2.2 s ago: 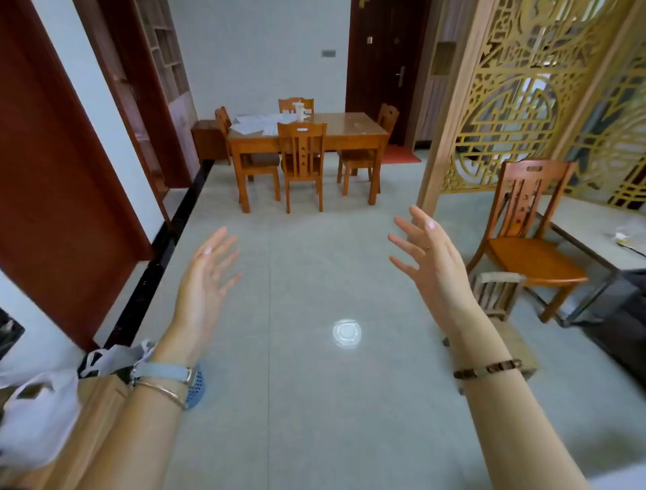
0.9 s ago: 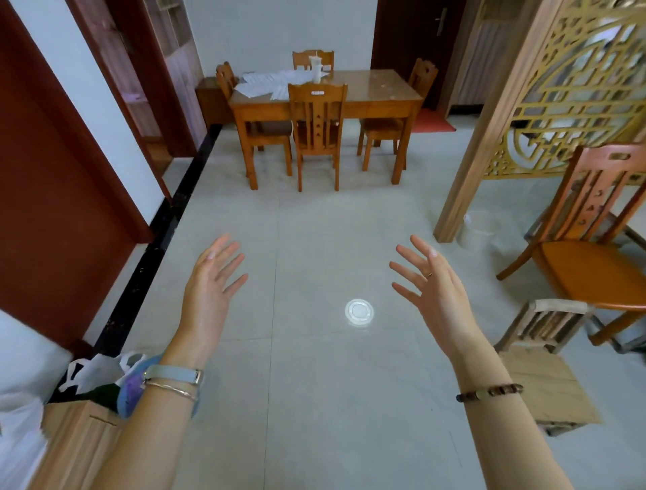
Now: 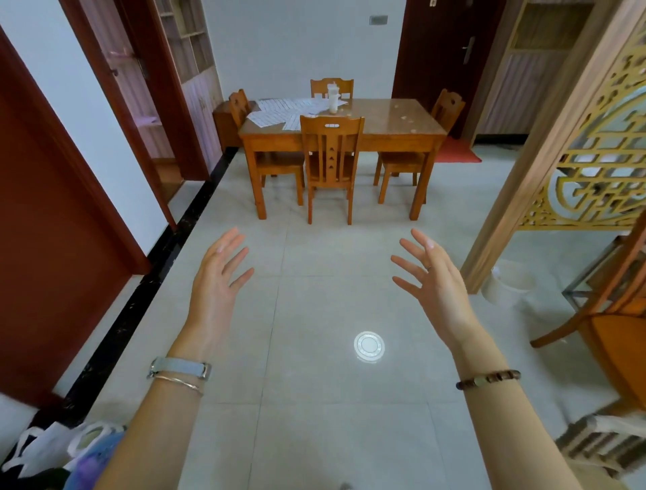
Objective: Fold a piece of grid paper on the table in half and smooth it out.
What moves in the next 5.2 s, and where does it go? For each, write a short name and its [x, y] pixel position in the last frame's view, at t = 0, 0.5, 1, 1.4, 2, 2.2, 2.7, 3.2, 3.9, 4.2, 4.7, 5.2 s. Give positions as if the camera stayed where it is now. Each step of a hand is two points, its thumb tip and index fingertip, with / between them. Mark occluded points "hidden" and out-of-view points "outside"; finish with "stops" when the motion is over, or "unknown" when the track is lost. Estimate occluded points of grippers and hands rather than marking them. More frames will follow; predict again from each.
left hand: [224, 245]/[235, 228] [253, 198]/[260, 189] [245, 159]/[251, 153] [228, 139]/[235, 135] [225, 123]/[231, 122] [224, 116]/[230, 115] [229, 106]/[233, 104] [224, 95]/[229, 93] [227, 88]/[232, 87] [234, 83]/[239, 82] [251, 81]/[256, 81] [265, 88]/[268, 90]
right hand: [427, 239]/[412, 229] [407, 183]/[396, 179] [365, 145]/[359, 144] [331, 124]/[328, 125] [309, 111]/[306, 113] [301, 105]/[299, 107] [293, 97]/[293, 100] [281, 88]/[281, 90] [276, 80]/[277, 83] [278, 74]/[279, 77] [291, 71]/[292, 75] [299, 78]/[300, 82]

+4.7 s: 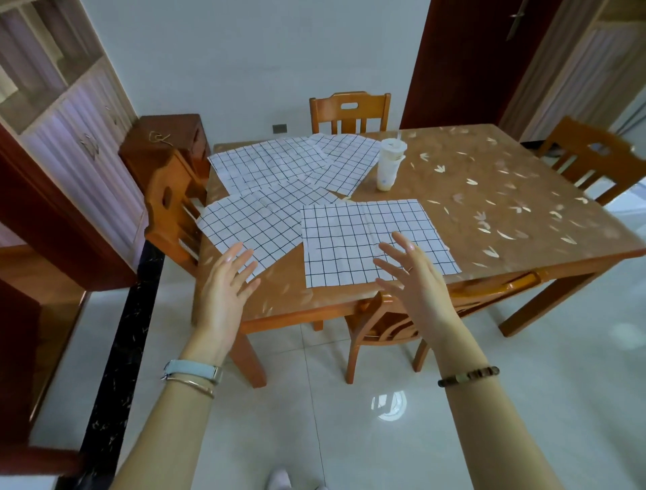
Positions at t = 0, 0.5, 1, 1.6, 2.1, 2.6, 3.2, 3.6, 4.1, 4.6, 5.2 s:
white grid paper sheet: [371, 240] [371, 240] [371, 240] [371, 240] [371, 240] [365, 232] [333, 233] [351, 221] [367, 223] [366, 243] [368, 242]
left hand: [228, 257]/[244, 243] [265, 225]/[273, 221] [283, 229]/[286, 231] [294, 235]/[298, 237] [305, 232]/[307, 232] [310, 229]/[312, 223] [286, 216]/[284, 211] [330, 204]/[332, 196] [349, 207]/[350, 197] [331, 237]/[327, 233] [344, 234]/[343, 226]
right hand: [404, 240]/[391, 231] [388, 211]/[381, 211] [363, 212]/[358, 215] [359, 220]/[353, 225] [355, 221]/[349, 225] [354, 214]/[352, 219] [331, 218]/[327, 226] [331, 187]/[328, 196] [382, 201]/[378, 200] [400, 229]/[402, 226] [396, 227]/[398, 222]

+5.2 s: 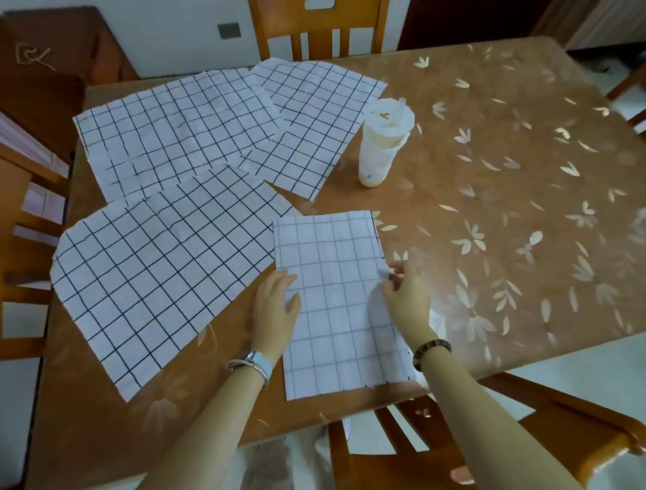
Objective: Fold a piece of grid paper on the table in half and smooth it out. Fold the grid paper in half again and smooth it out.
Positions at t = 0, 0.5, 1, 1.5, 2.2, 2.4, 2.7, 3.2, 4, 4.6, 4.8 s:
white grid paper sheet: [337, 300] [333, 300] [333, 301] [334, 300] [335, 299] [335, 299] [335, 299] [336, 301] [332, 299] [323, 302] [318, 305]
left hand: [296, 295]/[295, 277] [321, 298]/[309, 267] [311, 261]/[304, 241] [301, 267]/[287, 240] [295, 309]/[290, 285] [269, 318]/[273, 312] [276, 356]/[278, 350] [291, 367]/[280, 356] [282, 371]/[289, 358] [276, 358]/[275, 359] [268, 348]/[269, 350]
right hand: [386, 280]/[388, 269] [329, 288]/[329, 262] [329, 267]/[330, 241] [340, 270]/[350, 239] [361, 301]/[361, 276] [402, 304]/[396, 298] [407, 347]/[408, 340] [399, 361]/[409, 350] [399, 354]/[384, 346] [402, 364]/[377, 337] [379, 357]/[377, 336]

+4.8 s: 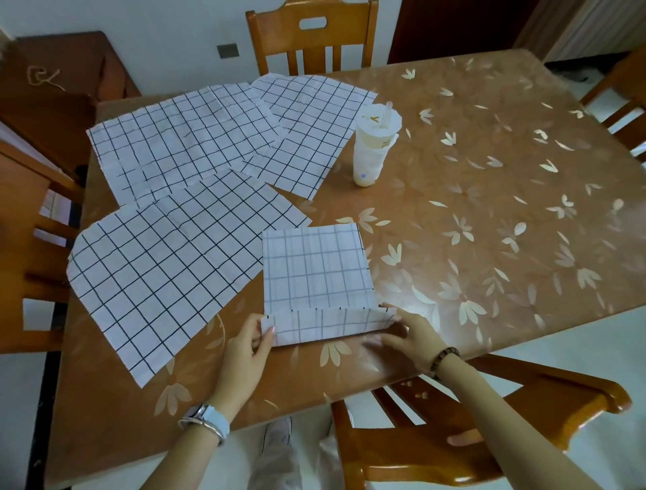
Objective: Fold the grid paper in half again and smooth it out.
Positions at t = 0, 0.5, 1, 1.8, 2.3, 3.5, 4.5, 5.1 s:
white grid paper sheet: [319, 291] [323, 289] [321, 277] stops
left hand: [274, 330]/[275, 331] [276, 314]/[278, 307] [272, 274]/[270, 287] [268, 270]/[261, 276] [309, 288]/[305, 266] [296, 267]/[275, 246] [266, 312]/[259, 304] [274, 300]/[269, 298]
right hand: [377, 338]/[375, 318] [371, 289]/[369, 283] [363, 260]/[370, 270] [364, 255]/[372, 260] [342, 267]/[342, 246] [320, 273]/[328, 246] [313, 295]/[316, 272] [321, 293]/[324, 274]

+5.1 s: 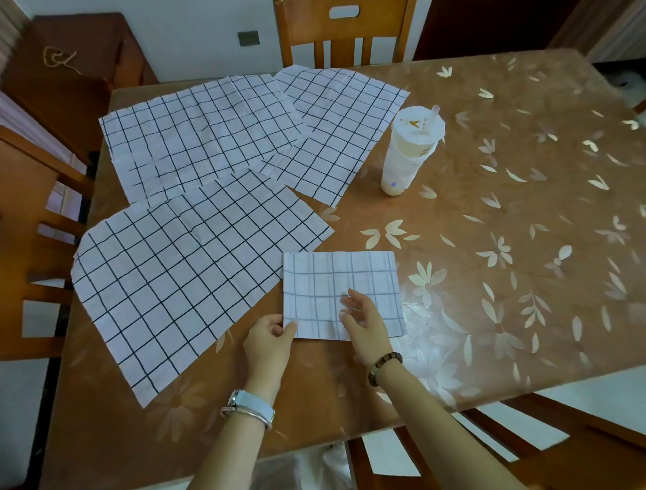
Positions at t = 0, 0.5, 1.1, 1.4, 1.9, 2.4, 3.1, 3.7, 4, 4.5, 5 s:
white grid paper sheet: [341, 294] [347, 293] [360, 292] [363, 291] [368, 298] stops
left hand: [291, 320]/[285, 317] [312, 301]/[310, 283] [343, 306]/[338, 282] [367, 315]/[363, 291] [342, 311]/[346, 285] [355, 322]/[345, 290] [361, 317]/[344, 276] [353, 339]/[341, 267] [359, 335]/[348, 279] [329, 286]/[328, 275] [341, 300]/[339, 297]
right hand: [343, 315]/[347, 293] [344, 299]/[344, 283] [350, 296]/[339, 294] [365, 289]/[371, 304] [395, 292]/[392, 295] [398, 294]/[401, 281] [393, 295]/[394, 274] [374, 294]/[381, 271] [368, 322]/[375, 291] [406, 300]/[413, 281] [398, 313]/[403, 299]

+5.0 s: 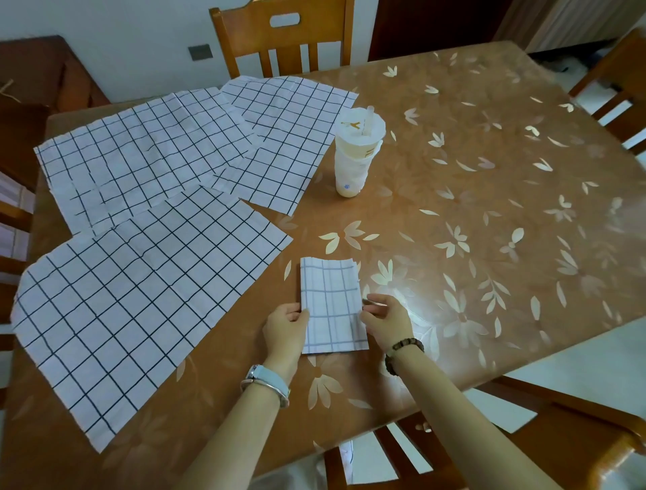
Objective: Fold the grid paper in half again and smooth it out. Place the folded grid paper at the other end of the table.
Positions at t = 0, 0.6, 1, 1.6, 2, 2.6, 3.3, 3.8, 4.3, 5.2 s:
white grid paper sheet: [332, 304] [334, 297] [323, 310] [373, 384] outside outside outside outside outside outside
left hand: [302, 309]/[302, 305] [315, 298]/[315, 288] [285, 296]/[296, 294] [331, 344]/[336, 341] [519, 487]/[526, 474] outside outside outside outside outside
right hand: [361, 314]/[365, 300] [350, 300]/[349, 303] [345, 312]/[345, 299] [419, 395]/[418, 371] outside outside outside outside outside outside

